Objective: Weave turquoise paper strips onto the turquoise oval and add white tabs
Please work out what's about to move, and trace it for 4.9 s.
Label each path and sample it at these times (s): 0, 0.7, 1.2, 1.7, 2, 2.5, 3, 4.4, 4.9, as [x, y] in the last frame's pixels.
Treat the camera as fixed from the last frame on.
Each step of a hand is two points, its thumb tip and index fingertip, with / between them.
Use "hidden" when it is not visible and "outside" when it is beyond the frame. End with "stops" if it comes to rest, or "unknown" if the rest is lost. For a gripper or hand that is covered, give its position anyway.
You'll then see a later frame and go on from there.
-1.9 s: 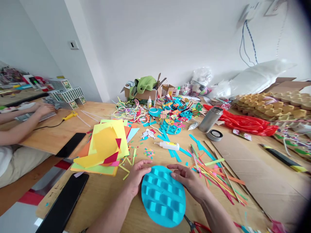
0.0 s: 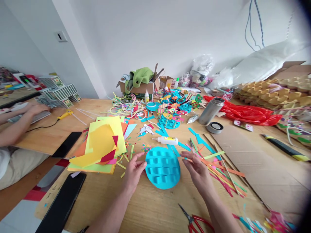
turquoise woven paper oval: [163, 168] [162, 169] [157, 162] [156, 160] [156, 160] [159, 163] [159, 163] [163, 164] [160, 161]
left hand: [149, 161]/[145, 152] [149, 161]/[145, 153] [143, 157]/[139, 150] [142, 157]/[138, 150] [142, 157]/[138, 150] [144, 158]/[140, 151] [144, 158]/[140, 151] [147, 160]/[144, 152] [144, 158]/[139, 150]
right hand: [183, 159]/[179, 157] [183, 167]/[172, 170] [190, 163]/[185, 162] [190, 164]/[180, 159] [179, 168]/[168, 166] [177, 161]/[173, 155] [177, 161]/[174, 154] [173, 163]/[174, 155] [178, 159]/[177, 152]

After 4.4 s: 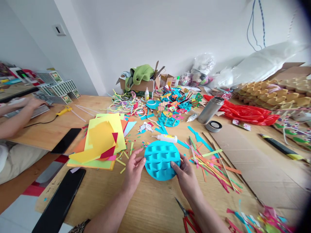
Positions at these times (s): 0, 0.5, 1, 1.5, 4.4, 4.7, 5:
turquoise woven paper oval: [162, 161] [159, 157] [162, 169] [165, 175] [165, 170] stops
left hand: [147, 157]/[143, 149] [143, 154]/[139, 147] [147, 158]/[145, 151] [148, 164]/[148, 151] [144, 155]/[145, 170] [146, 156]/[147, 171] [146, 156]/[147, 172]
right hand: [172, 160]/[173, 152] [177, 156]/[176, 149] [190, 153]/[188, 150] [197, 154]/[196, 160] unknown

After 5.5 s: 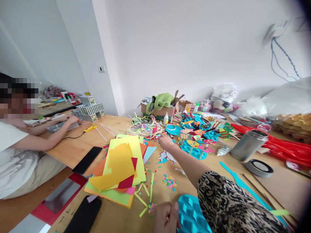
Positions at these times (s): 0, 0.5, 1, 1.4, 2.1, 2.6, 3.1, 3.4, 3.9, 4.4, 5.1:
turquoise woven paper oval: [193, 217] [193, 217] [193, 217] [193, 217] [193, 217] [193, 217] [197, 227] outside stops
white tape roll: hidden hidden hidden [162, 124] [178, 208] [173, 193] [167, 187] [187, 195] [201, 210] [201, 226] [199, 219]
right hand: [157, 144]/[157, 139] [160, 136]/[160, 132] [157, 127]/[158, 126] [156, 121]/[157, 121] [184, 199]/[181, 208] outside/[225, 225] outside/[229, 224] outside/[221, 221] [229, 216]/[220, 212] [222, 221]/[220, 226] outside

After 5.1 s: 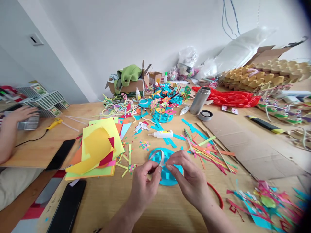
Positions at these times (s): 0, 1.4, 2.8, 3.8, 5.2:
white tape roll: [156, 160] [162, 140] [163, 143] [163, 143] [145, 163]
red-handled scissors: [214, 193] [183, 162] [177, 163] [180, 160] [178, 205]
small white tape tab: hidden hidden [170, 142] [168, 142] [156, 177]
left hand: [160, 167]/[161, 177] [166, 141]/[165, 148] [167, 145]/[165, 152] [167, 145]/[164, 152] [159, 173]/[152, 160]
right hand: [169, 166]/[168, 169] [176, 162]/[178, 161] [167, 162]/[172, 166] [171, 159]/[179, 166] [179, 206]/[180, 203]

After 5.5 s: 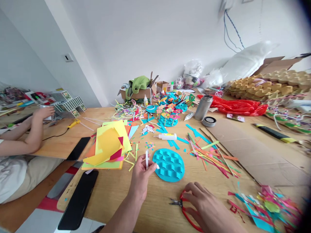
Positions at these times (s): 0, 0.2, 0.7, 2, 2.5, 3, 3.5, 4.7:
white tape roll: [147, 160] [149, 161] [151, 161] [162, 190] stops
small white tape tab: [157, 167] [161, 168] [163, 169] hidden hidden hidden [174, 180] [175, 180]
left hand: [158, 163]/[151, 155] [160, 165]/[152, 156] [161, 165]/[154, 158] [166, 192]/[174, 184] [166, 192]/[174, 184] [166, 192]/[174, 185] [167, 192]/[174, 185] [165, 194]/[174, 185]
right hand: [183, 197]/[183, 200] [171, 179]/[170, 184] [163, 167]/[165, 175] [179, 177]/[178, 183] stops

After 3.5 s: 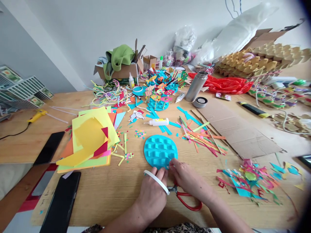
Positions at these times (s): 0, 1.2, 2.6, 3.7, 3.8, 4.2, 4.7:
white tape roll: [157, 181] [157, 180] [159, 176] [159, 183] [157, 183] [146, 176] [151, 179]
left hand: [161, 181]/[168, 172] [160, 183]/[168, 172] [163, 181]/[170, 169] [163, 184]/[165, 175] [161, 181]/[162, 173] [151, 175]/[149, 173] [155, 177]/[153, 176]
right hand: [171, 165]/[170, 169] [172, 165]/[171, 169] [178, 165]/[177, 172] [171, 182]/[166, 188] [173, 184]/[166, 178] [183, 191]/[183, 190] [176, 203]/[179, 205]

